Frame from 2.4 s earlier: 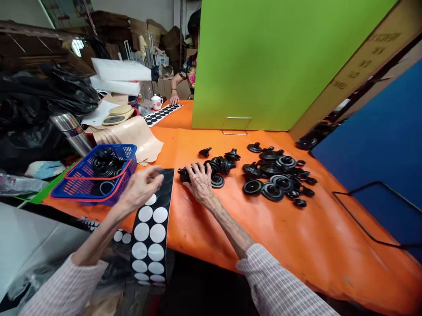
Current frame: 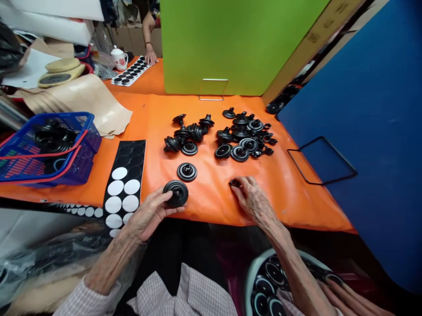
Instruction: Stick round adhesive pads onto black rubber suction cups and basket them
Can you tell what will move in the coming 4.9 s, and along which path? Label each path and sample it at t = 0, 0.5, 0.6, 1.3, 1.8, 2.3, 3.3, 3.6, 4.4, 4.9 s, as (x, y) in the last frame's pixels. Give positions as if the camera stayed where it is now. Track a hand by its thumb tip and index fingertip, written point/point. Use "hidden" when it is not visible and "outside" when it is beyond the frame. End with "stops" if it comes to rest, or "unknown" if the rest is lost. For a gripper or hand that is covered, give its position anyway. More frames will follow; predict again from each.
black rubber suction cup: (175, 193) (177, 196) (177, 197) (177, 195) (171, 186) (181, 174) (181, 174) (181, 174) (170, 182) (172, 190)
sheet of round adhesive pads: (124, 186) (124, 186) (124, 186) (124, 186) (124, 186) (130, 180) stops
round black adhesive pad: hidden hidden hidden hidden hidden hidden (148, 185) (175, 191) (184, 195) (179, 191)
small black plastic ring clip: (235, 183) (188, 199) (188, 200) hidden hidden hidden hidden hidden hidden hidden
left hand: (176, 191)/(181, 190) (179, 197)/(184, 195) (179, 198)/(184, 195) (179, 201)/(180, 192) (135, 178)/(129, 173) (129, 175)/(134, 172) (140, 176)/(135, 178) (172, 184)/(170, 179) (170, 182)/(171, 175) (170, 195)/(175, 179)
right hand: (233, 187)/(230, 184) (188, 206)/(187, 198) (187, 206)/(186, 197) (179, 202)/(183, 197) (172, 182)/(176, 183) (151, 181)/(149, 171) (152, 189)/(146, 182) (181, 188)/(181, 193) (192, 194)/(197, 188) (185, 189)/(189, 193)

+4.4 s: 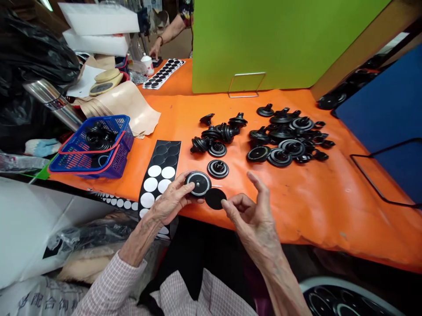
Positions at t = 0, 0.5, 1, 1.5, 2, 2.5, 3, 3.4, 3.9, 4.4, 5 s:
black rubber suction cup: (198, 183) (199, 192) (201, 194) (200, 193) (197, 194) (164, 170) hidden hidden hidden hidden hidden
black rubber suction cup: (218, 169) (218, 169) (218, 169) (218, 169) (218, 169) (218, 169) (218, 169) (221, 167) (203, 169) (185, 189) (191, 194)
round black adhesive pad: (215, 198) (209, 194) (201, 194) (200, 193) (196, 195) (160, 170) hidden hidden hidden hidden hidden
small black plastic ring clip: hidden hidden hidden hidden hidden hidden hidden (315, 158) (264, 190) (257, 190) (253, 194)
left hand: (200, 183)/(200, 177) (200, 197)/(204, 181) (201, 202)/(206, 184) (199, 202)/(205, 185) (197, 193)/(200, 184) (155, 167)/(159, 157) (160, 157)/(159, 147) (223, 172)/(220, 156) (212, 172)/(201, 161) (193, 191)/(183, 180) (195, 200)/(190, 182)
right hand: (224, 199)/(229, 193) (217, 193)/(219, 197) (212, 193)/(212, 197) (210, 192)/(210, 197) (207, 192)/(207, 197) (185, 188)/(190, 189) (251, 186)/(248, 187) (305, 158)/(306, 160) (267, 192)/(259, 186) (233, 196)/(220, 183) (252, 197)/(248, 188)

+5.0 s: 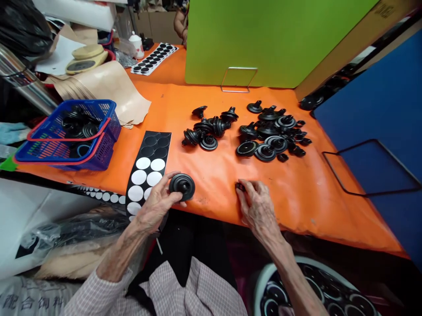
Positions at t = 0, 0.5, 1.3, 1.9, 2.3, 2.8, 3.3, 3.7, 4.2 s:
black rubber suction cup: (181, 187) (190, 191) (189, 190) (196, 169) (202, 168) (202, 168) (202, 168) (207, 167) (198, 179)
round black adhesive pad: hidden hidden hidden hidden hidden hidden (174, 182) (225, 189) (215, 197)
small black plastic ring clip: (239, 186) (202, 194) hidden hidden hidden hidden hidden hidden hidden
left hand: (185, 192)/(181, 174) (194, 199)/(191, 177) (192, 196)/(189, 179) (148, 158)/(137, 149) (148, 151)/(151, 154) (151, 151)/(156, 150) (178, 179)/(176, 177) (208, 169)/(211, 160) (200, 176)/(201, 175)
right hand: (239, 189)/(236, 180) (200, 199)/(200, 189) (193, 194)/(196, 188) (197, 166)/(204, 163) (162, 155)/(154, 147) (157, 144)/(152, 147) (181, 190)/(176, 180) (233, 191)/(228, 194) (225, 197)/(225, 188)

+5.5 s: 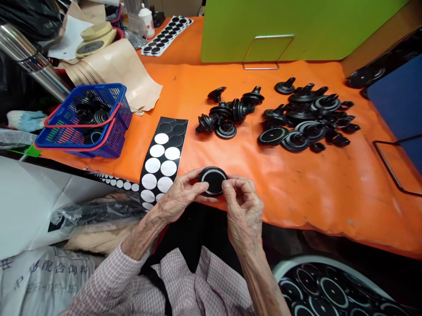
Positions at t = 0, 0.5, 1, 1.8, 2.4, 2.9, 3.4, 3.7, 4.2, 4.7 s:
black rubber suction cup: (212, 181) (208, 181) (155, 134) hidden hidden hidden hidden hidden hidden hidden
black rubber suction cup: hidden hidden hidden (204, 125) (211, 159) (204, 163) (195, 163) (199, 168) (208, 173) (207, 173)
black rubber suction cup: hidden hidden hidden (209, 128) (219, 162) (214, 164) (226, 151) stops
round black adhesive pad: (214, 182) (208, 182) (148, 133) hidden hidden hidden hidden hidden hidden hidden
small black plastic ring clip: (317, 147) (317, 147) (317, 147) (317, 147) (317, 147) (317, 147) (303, 155) (295, 159) (237, 179) (223, 176)
left hand: (215, 185)/(221, 172) (208, 180)/(210, 168) (138, 123)/(149, 115) (211, 132)/(207, 122) (222, 170)/(217, 144) (212, 174)/(208, 144) (189, 155)/(192, 160) (193, 159)/(200, 161) (214, 171)/(216, 169) (217, 177)/(217, 168)
right hand: (225, 181)/(223, 187) (216, 180)/(221, 182) unknown

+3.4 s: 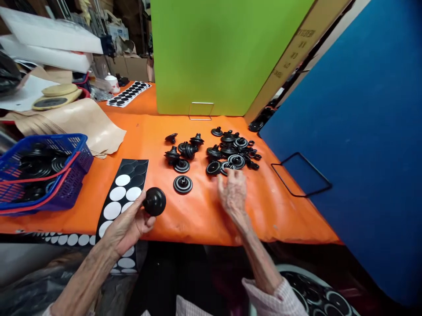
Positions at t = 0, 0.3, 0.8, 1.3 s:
black rubber suction cup: (154, 201) (158, 206) (165, 210) (164, 210)
small black plastic ring clip: (226, 185) (224, 187) (179, 214) (170, 214)
left hand: (149, 195)/(152, 199) (152, 198)/(159, 199) (168, 208)/(172, 205) (171, 213)/(173, 203)
right hand: (217, 175)/(219, 170) (218, 188)/(218, 186) (184, 218)/(183, 207) (173, 221)/(169, 208)

